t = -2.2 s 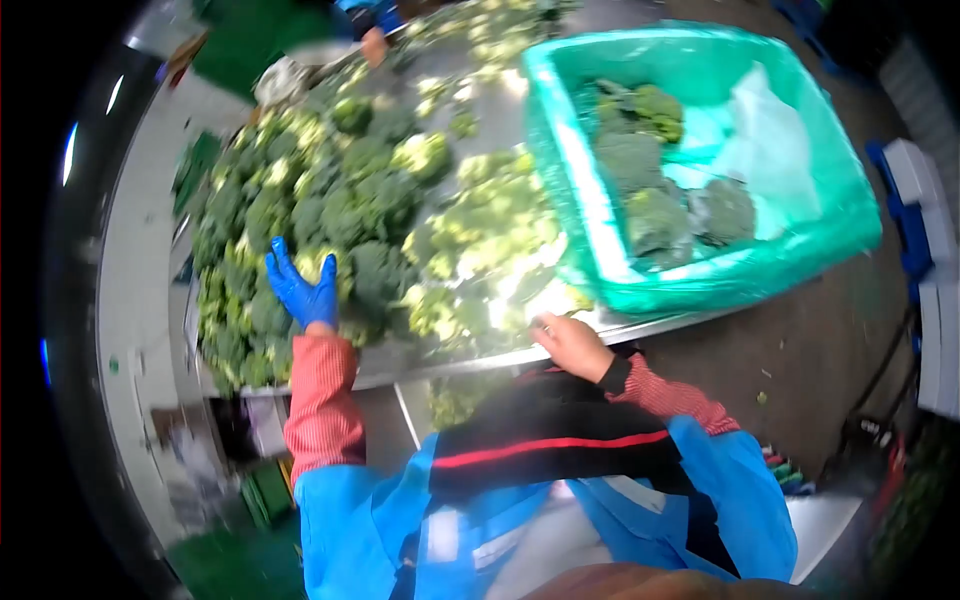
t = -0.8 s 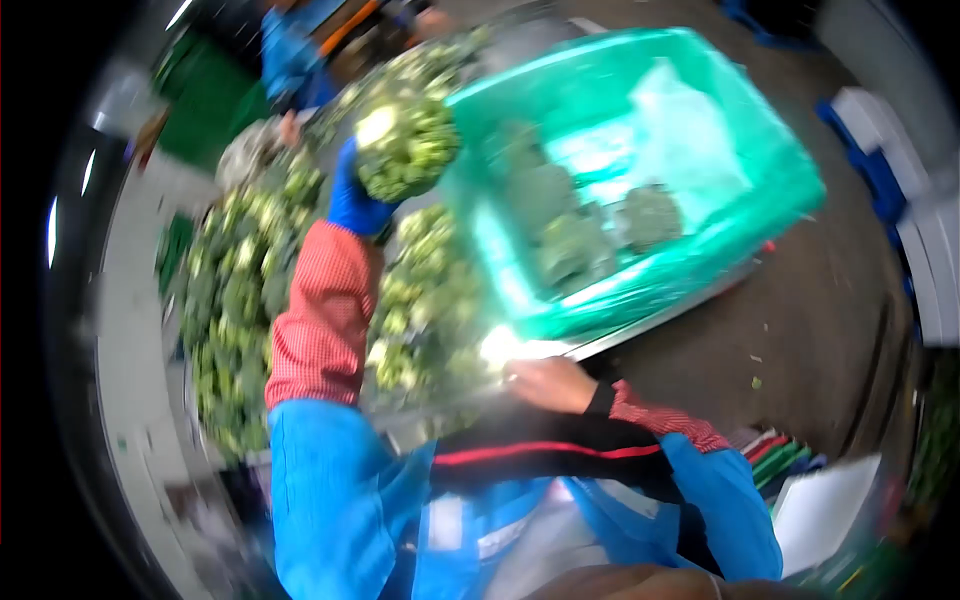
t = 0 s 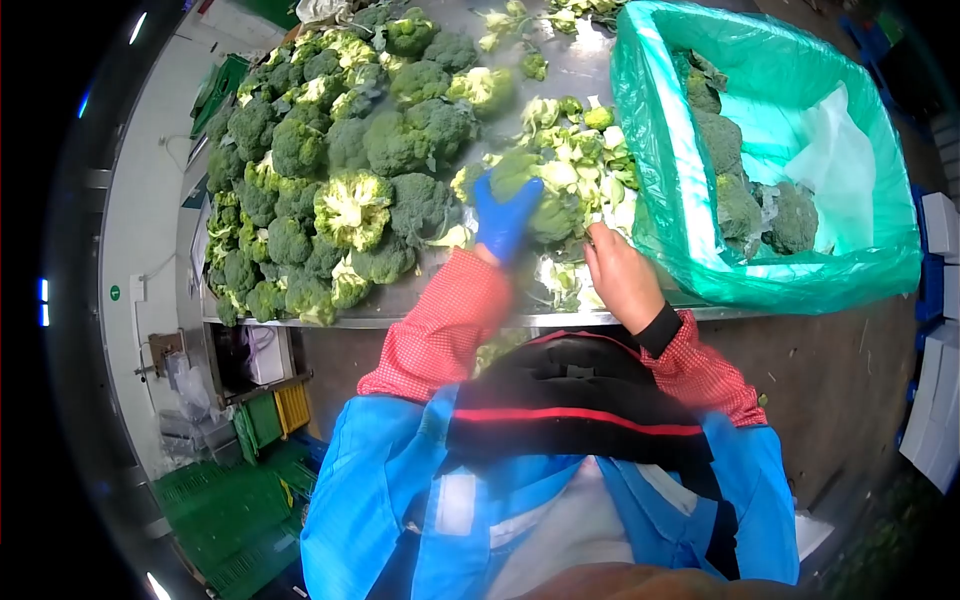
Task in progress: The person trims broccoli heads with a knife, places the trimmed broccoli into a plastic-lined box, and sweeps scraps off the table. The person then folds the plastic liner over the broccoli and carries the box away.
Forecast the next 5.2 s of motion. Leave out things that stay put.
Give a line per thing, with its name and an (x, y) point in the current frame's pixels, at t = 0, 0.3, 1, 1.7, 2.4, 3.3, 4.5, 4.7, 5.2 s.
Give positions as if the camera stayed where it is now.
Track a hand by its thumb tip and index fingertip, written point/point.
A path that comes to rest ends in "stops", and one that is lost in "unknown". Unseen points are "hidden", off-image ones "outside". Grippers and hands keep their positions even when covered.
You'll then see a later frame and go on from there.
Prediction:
knife: (590, 232) (596, 213) (608, 170) (560, 226) (624, 287) (629, 308) (579, 236) (577, 236) (570, 241)
broccoli head: (537, 195) (556, 193) (517, 193) (296, 113) hidden hidden hidden hidden hidden
broccoli head: (717, 142) (717, 142) (717, 142) (717, 142) (719, 167) (734, 144) (527, 243) stops
left hand: (537, 183)/(498, 171) (568, 183)/(517, 159) (502, 202)/(490, 158) (286, 123)/(257, 109) (713, 171)/(749, 147) (709, 145)/(752, 115) (503, 248)/(478, 196) (535, 249)/(493, 194) (531, 251)/(482, 198)
right hand: (591, 248)/(595, 237) (612, 238)/(617, 242) (594, 210)/(598, 202) (563, 270)/(565, 265) (624, 310)/(625, 294) (636, 323)/(641, 312) (584, 262)/(593, 254) (585, 267)/(593, 259) (575, 261)/(582, 259)

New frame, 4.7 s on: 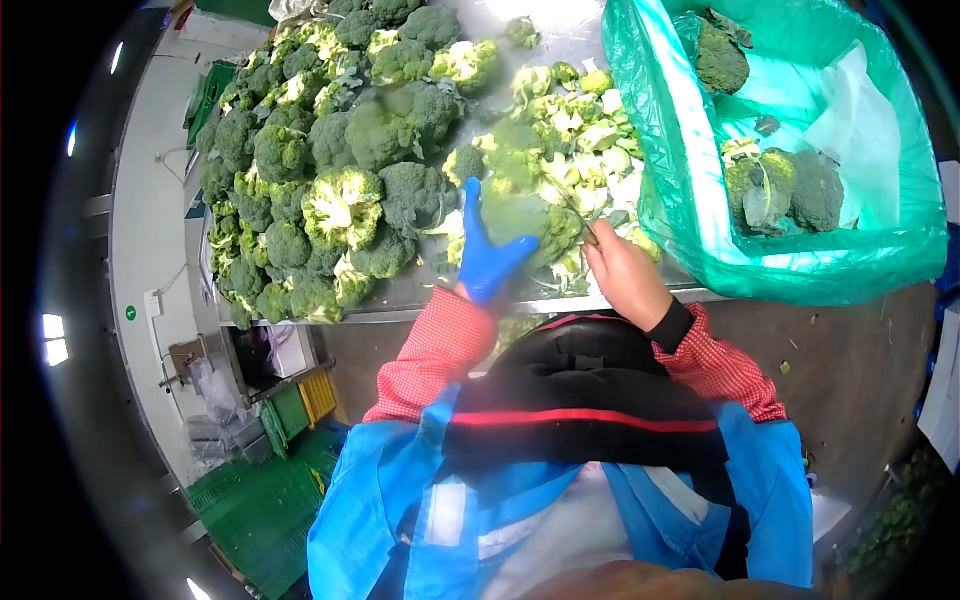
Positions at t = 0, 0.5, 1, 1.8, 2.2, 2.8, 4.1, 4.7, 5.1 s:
knife: (579, 219) (572, 224) (568, 214) (563, 198) (567, 239) (554, 235) (516, 251) (538, 220) (536, 196)
broccoli head: (528, 228) (524, 225) (520, 223) (501, 212) (471, 209) (505, 232) (478, 250) (486, 213) (490, 188)
left hand: (531, 239)/(483, 180) (528, 241)/(472, 185) (529, 237)/(470, 181) (501, 226)/(459, 178) (475, 250)/(428, 181) (509, 254)/(479, 194) (448, 217)/(464, 190) (449, 210)/(424, 169) (520, 221)/(442, 168)
right hand: (589, 253)/(597, 243) (578, 246)/(586, 242) (582, 237)/(582, 229) (575, 237)/(572, 236) (567, 251)/(582, 244) (575, 264)/(583, 256) (563, 258)/(571, 255) (553, 241)/(564, 243) (546, 221)/(548, 233)

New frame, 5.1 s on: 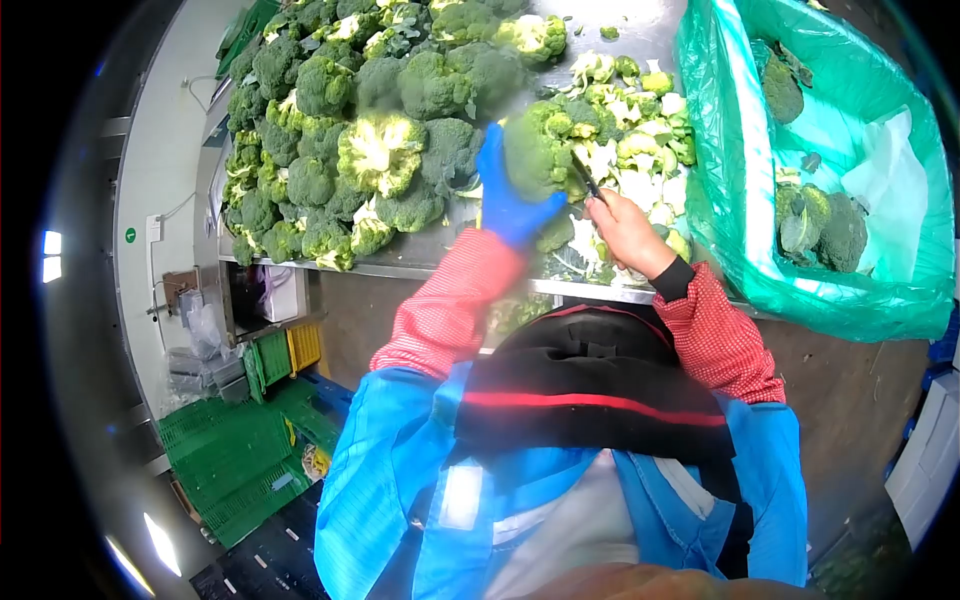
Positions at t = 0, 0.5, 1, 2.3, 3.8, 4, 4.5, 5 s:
knife: (586, 177) (586, 207) (583, 201) (608, 208) (645, 135) (647, 132) (589, 187) (606, 203)
broccoli head: (543, 159) (532, 184) (535, 188) (524, 193) (544, 200) (503, 196) (535, 211) (518, 184)
left hand: (566, 198)/(499, 129) (512, 165)/(509, 135) (524, 180)/(503, 147) (500, 199)/(489, 143) (521, 210)/(518, 153) (470, 214)/(490, 187) (519, 224)/(526, 177) (503, 201)/(468, 152)
right hand: (593, 204)/(590, 215) (605, 219)/(614, 219) (612, 216)/(611, 214) (608, 227)/(618, 223) (612, 168)/(612, 142) (631, 157)/(645, 140) (578, 225)/(581, 164) (614, 227)/(618, 216)

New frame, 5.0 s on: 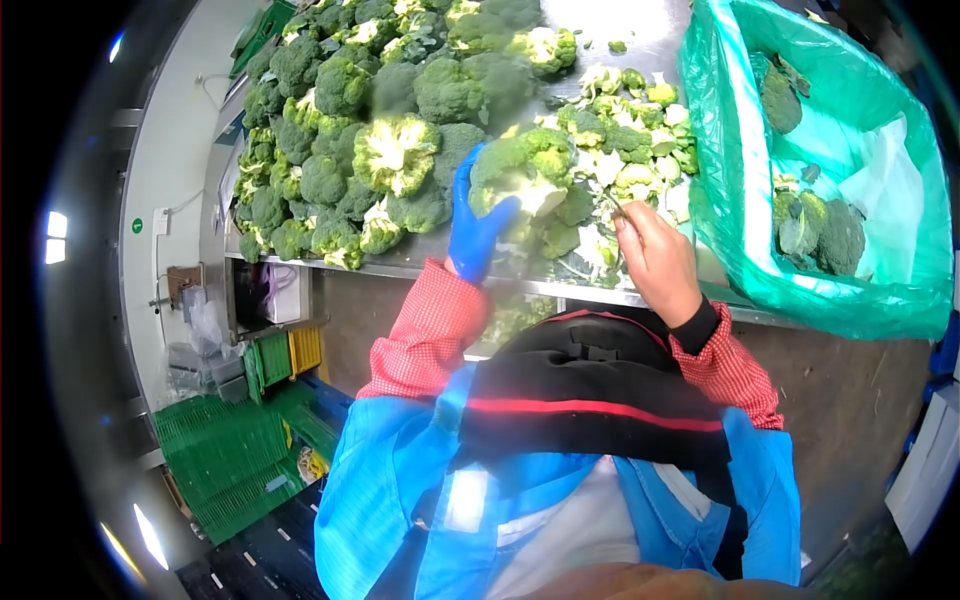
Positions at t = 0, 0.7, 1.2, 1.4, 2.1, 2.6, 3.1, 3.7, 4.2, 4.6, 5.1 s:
knife: (612, 202) (578, 213) (580, 234) (598, 234) (673, 289) (679, 292) (684, 296) (703, 270) (713, 164) (669, 138) (661, 128)
box with green plastic liner: (813, 172) (813, 172) (813, 172) (813, 172) (813, 172) (813, 172) (813, 172) (808, 153) (816, 135) stops
broccoli head: (528, 186) (291, 148) (301, 118) (301, 118) hidden hidden hidden hidden hidden hidden hidden
broccoli head: (780, 99) (780, 99) (780, 99) (780, 99) (786, 105) (754, 89) (767, 0) (564, 79) (608, 144) (626, 128) (634, 124)
left hand: (514, 200)/(481, 153) (263, 164)/(278, 149) (276, 146)/(280, 154) (302, 127)/(290, 136) (779, 126)/(807, 116) (764, 123)/(757, 104) outside (518, 93)/(542, 79) (582, 149)/(561, 135) (617, 148)/(564, 120) (621, 140)/(582, 100)
right hand: (620, 225)/(624, 215) (586, 252)/(587, 252) (586, 269)/(590, 262) (605, 272)/(611, 264) (673, 300)/(678, 295) (693, 299)/(697, 276) (686, 307)/(684, 289) (704, 282)/(696, 275) (730, 192)/(728, 188) (687, 161)/(691, 151) (678, 151)/(674, 143)

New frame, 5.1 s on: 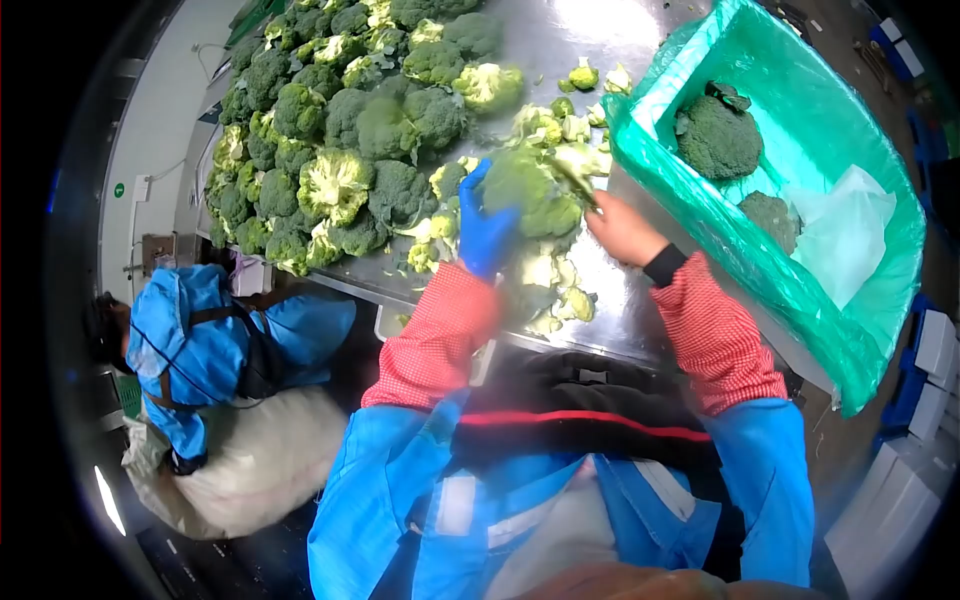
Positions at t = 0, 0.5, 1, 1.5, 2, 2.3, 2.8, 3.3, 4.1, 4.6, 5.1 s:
knife: (578, 186) (580, 167) (536, 246) (559, 232) (564, 237) (574, 280) (655, 298) (690, 312) (697, 310) (684, 315) (679, 309)
broccoli head: (533, 192) (519, 232) (484, 227) (488, 233) (407, 101) (394, 37) hidden hidden hidden hidden hidden
broccoli head: (718, 135) (718, 135) (718, 135) (718, 135) (718, 135) (718, 135) (725, 142) (713, 133) (636, 280) (636, 275) (646, 286)
left hand: (515, 209)/(490, 162) (455, 241)/(496, 182) (474, 231)/(460, 178) (480, 238)/(469, 189) (363, 84)/(383, 82) (415, 27)/(431, 24) (745, 163)/(765, 137) (721, 141)/(721, 105) (624, 255)/(629, 225) (614, 281)/(606, 235) (635, 300)/(617, 250)
right hand: (590, 212)/(589, 202) (567, 213)/(563, 198) (569, 269)/(579, 266) (571, 267)/(566, 280) (564, 277)/(564, 267) (569, 304)/(578, 300) (655, 325)/(659, 321) (688, 337)/(694, 332) (686, 341)/(688, 339) (680, 340)/(689, 334) (679, 337)/(685, 323)

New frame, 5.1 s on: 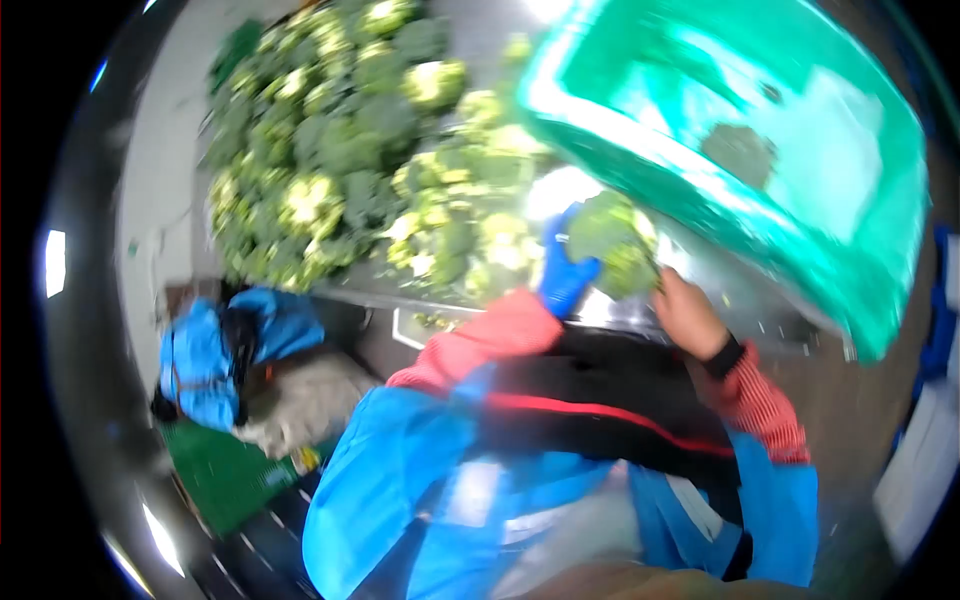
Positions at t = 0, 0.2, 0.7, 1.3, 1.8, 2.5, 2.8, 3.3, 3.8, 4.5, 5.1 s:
knife: (651, 262) (669, 270) (673, 273) (663, 292) (642, 255) (687, 259) (604, 215) (698, 265) (608, 220) (548, 245) (586, 226)
broccoli head: (612, 244) (616, 243) (613, 249) (617, 255) (589, 245) (570, 231) (587, 259) (533, 253) (539, 247) (513, 236) (500, 223)
left hand: (597, 260)/(573, 212) (613, 264)/(579, 208) (615, 272)/(580, 210) (609, 278)/(595, 209) (591, 236)/(582, 205) (556, 235)/(534, 189) (576, 259)/(560, 209) (490, 244)/(530, 230) (480, 246)/(502, 195) (502, 233)/(485, 187) (458, 222)/(465, 186)
right hand: (656, 293)/(661, 277) (667, 287)/(667, 271) (674, 294)/(675, 263) (659, 310)/(661, 307) (650, 291)/(660, 279) (676, 293)/(689, 287) (613, 287)/(634, 238) (656, 305)/(677, 264) (586, 266)/(597, 241) (585, 272)/(596, 271) (582, 263)/(582, 254)

